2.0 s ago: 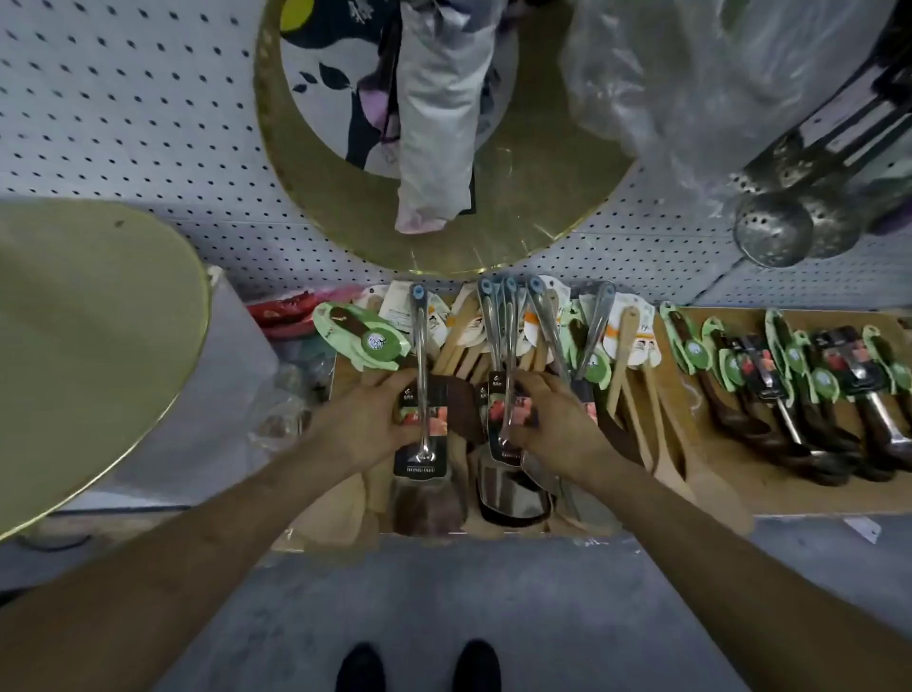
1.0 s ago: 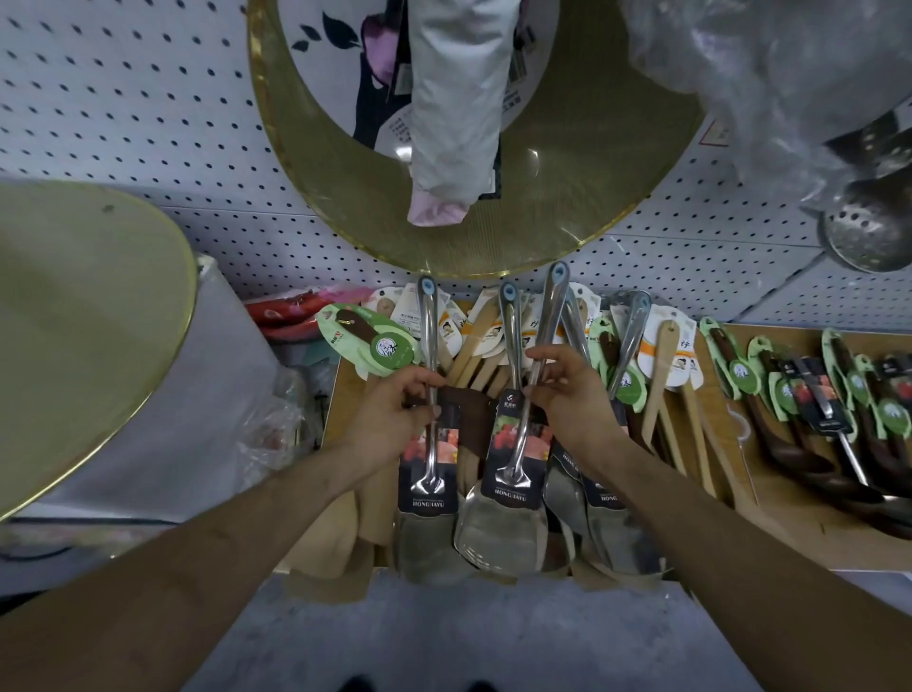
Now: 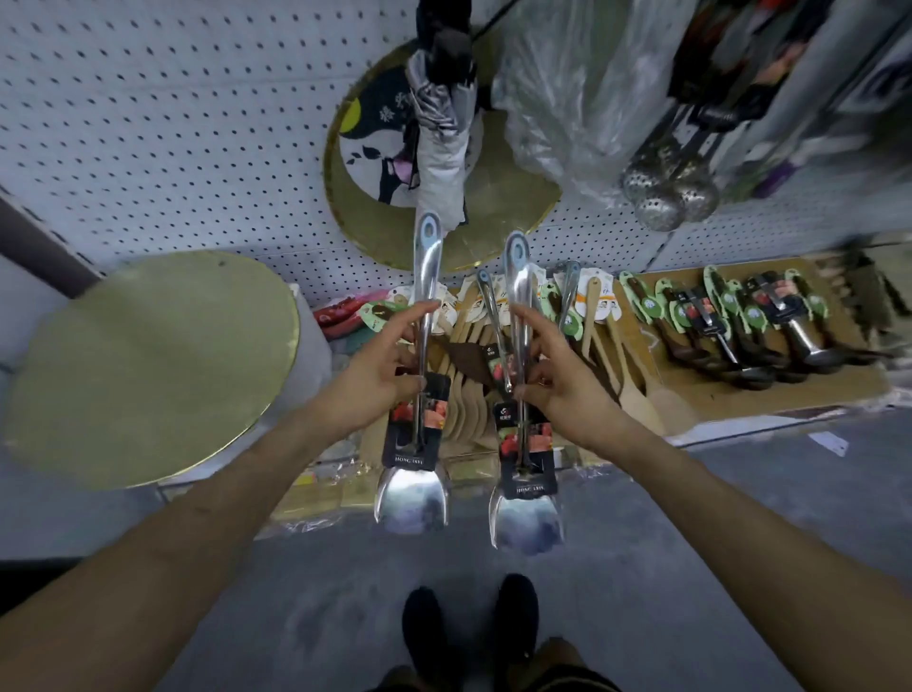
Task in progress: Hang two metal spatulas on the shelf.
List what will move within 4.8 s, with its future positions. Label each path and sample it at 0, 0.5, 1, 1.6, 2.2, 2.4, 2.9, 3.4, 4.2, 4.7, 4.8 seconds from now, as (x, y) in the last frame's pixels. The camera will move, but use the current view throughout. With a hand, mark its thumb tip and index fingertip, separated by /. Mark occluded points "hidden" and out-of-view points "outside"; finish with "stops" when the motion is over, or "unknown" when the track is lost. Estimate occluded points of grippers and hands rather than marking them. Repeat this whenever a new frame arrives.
metal spatula with black label: (420, 382) (579, 342) outside outside outside outside outside outside outside outside outside
metal spatula with black label: (522, 397) (735, 381) outside outside outside outside outside outside outside outside outside
left hand: (422, 386)/(440, 307) (587, 333)/(654, 238) outside outside outside outside outside outside outside outside outside
right hand: (520, 393)/(508, 307) (712, 377)/(809, 206) outside outside outside outside outside outside outside outside outside

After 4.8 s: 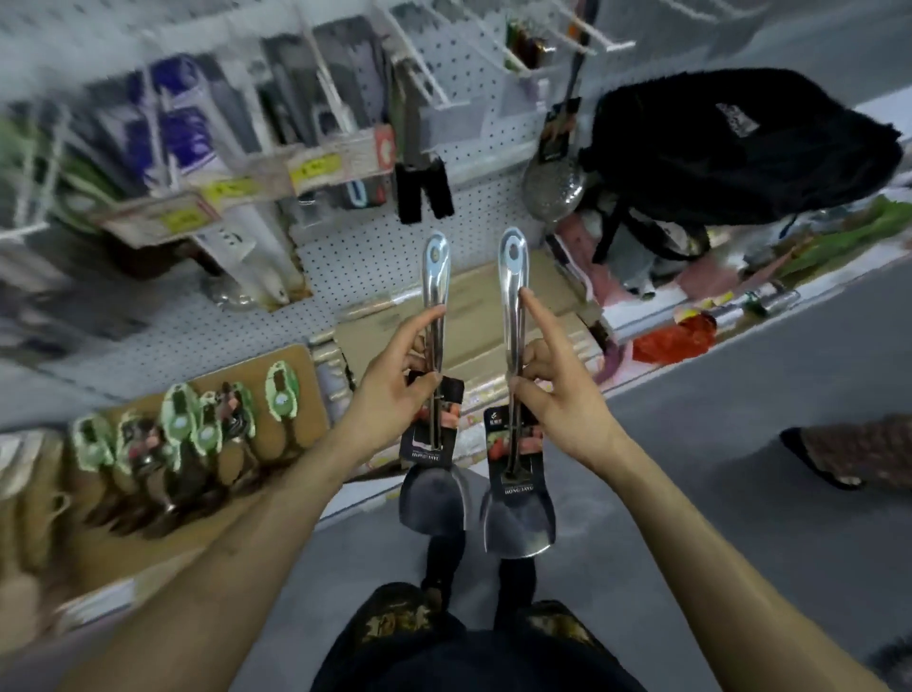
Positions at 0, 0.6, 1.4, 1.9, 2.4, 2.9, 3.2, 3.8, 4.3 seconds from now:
metal spatula with black label: (435, 385) (250, 400) outside outside outside outside outside outside outside
metal spatula with black label: (514, 397) (324, 401) hidden hidden hidden hidden hidden hidden hidden
left hand: (437, 375)/(445, 307) (251, 375)/(197, 279) unknown
right hand: (518, 380)/(525, 291) (359, 337)/(310, 211) unknown

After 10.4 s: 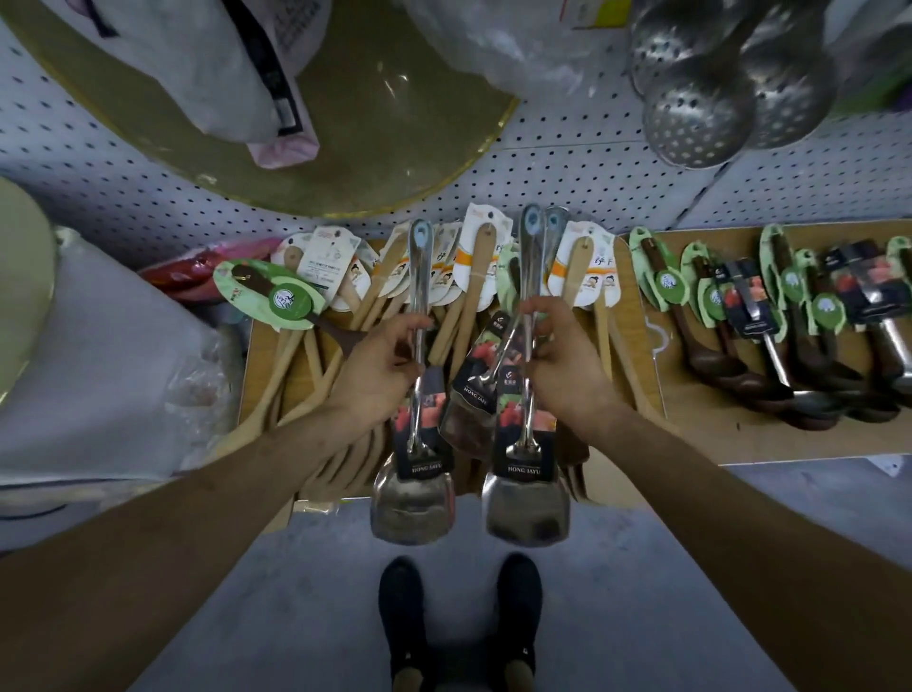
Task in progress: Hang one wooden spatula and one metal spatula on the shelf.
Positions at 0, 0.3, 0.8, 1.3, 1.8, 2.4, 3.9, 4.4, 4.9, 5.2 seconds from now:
metal spatula with black label: (418, 382) (421, 444) (721, 594) hidden outside hidden outside hidden hidden hidden
metal spatula with black label: (529, 378) (558, 462) outside hidden hidden hidden outside hidden hidden hidden
left hand: (415, 368)/(432, 322) (424, 438)/(443, 345) (730, 573)/(902, 423) unknown
right hand: (512, 364)/(519, 312) (563, 453)/(570, 377) outside unknown

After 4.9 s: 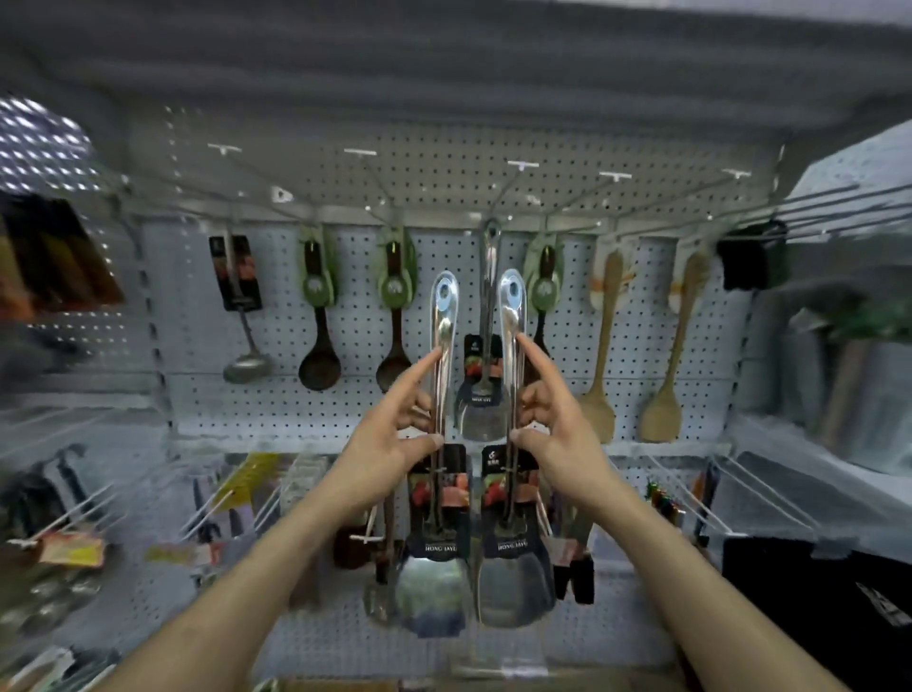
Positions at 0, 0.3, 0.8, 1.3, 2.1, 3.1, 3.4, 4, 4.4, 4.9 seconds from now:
metal spatula with black label: (436, 451) (428, 418) (421, 390) (418, 381) (482, 387) (490, 362) (488, 351) (487, 345) (487, 345) hidden
metal spatula with black label: (512, 448) (507, 408) (501, 374) (485, 348) hidden hidden hidden hidden hidden hidden
left hand: (441, 434)/(436, 346) (433, 398)/(429, 312) (428, 367)/(424, 285) (424, 360)/(425, 285) (486, 374)/(485, 304) (488, 372)/(487, 302) (482, 363)/(484, 300) (454, 386)/(447, 335) (284, 530)/(274, 479) outside
right hand: (520, 429)/(520, 334) (515, 387)/(523, 292) (512, 352)/(513, 262) (495, 337)/(496, 264) (486, 326)/(491, 267) (497, 308)/(508, 249) (493, 305)/(502, 250) (503, 343)/(500, 294) (353, 493)/(340, 436) outside

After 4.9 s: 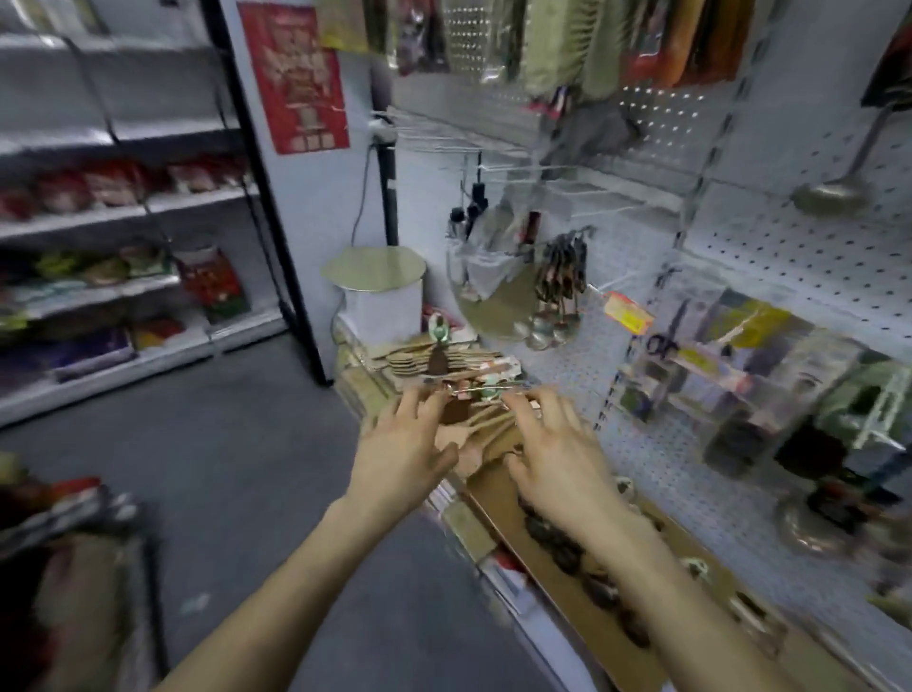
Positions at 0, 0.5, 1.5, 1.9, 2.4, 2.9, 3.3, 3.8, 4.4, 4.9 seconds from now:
metal spatula with black label: hidden (476, 388) (476, 388) (476, 388) (476, 388) (473, 388) (473, 390) (474, 390) (471, 391) (443, 385)
dark wooden spatula with green label: (437, 345) (437, 345) (437, 345) (437, 345) (437, 345) (437, 345) (440, 342) (436, 340) (432, 339) (420, 358)
left hand: (457, 448)/(448, 391) (322, 413)/(317, 372) (403, 336)/(413, 322) (398, 332)/(414, 323) (415, 353)/(425, 343) (432, 355)/(441, 344) (438, 350)/(445, 341) (435, 345)/(441, 338) (426, 346)/(437, 335) (409, 364)/(422, 357)
right hand: (513, 460)/(508, 394) (384, 411)/(384, 364) (419, 351)/(442, 335) (413, 355)/(435, 354) (449, 371)/(468, 371) (464, 379)/(481, 380) (470, 381)/(485, 379) (473, 379)/(490, 380) (465, 386)/(484, 373) (430, 387)/(455, 367)

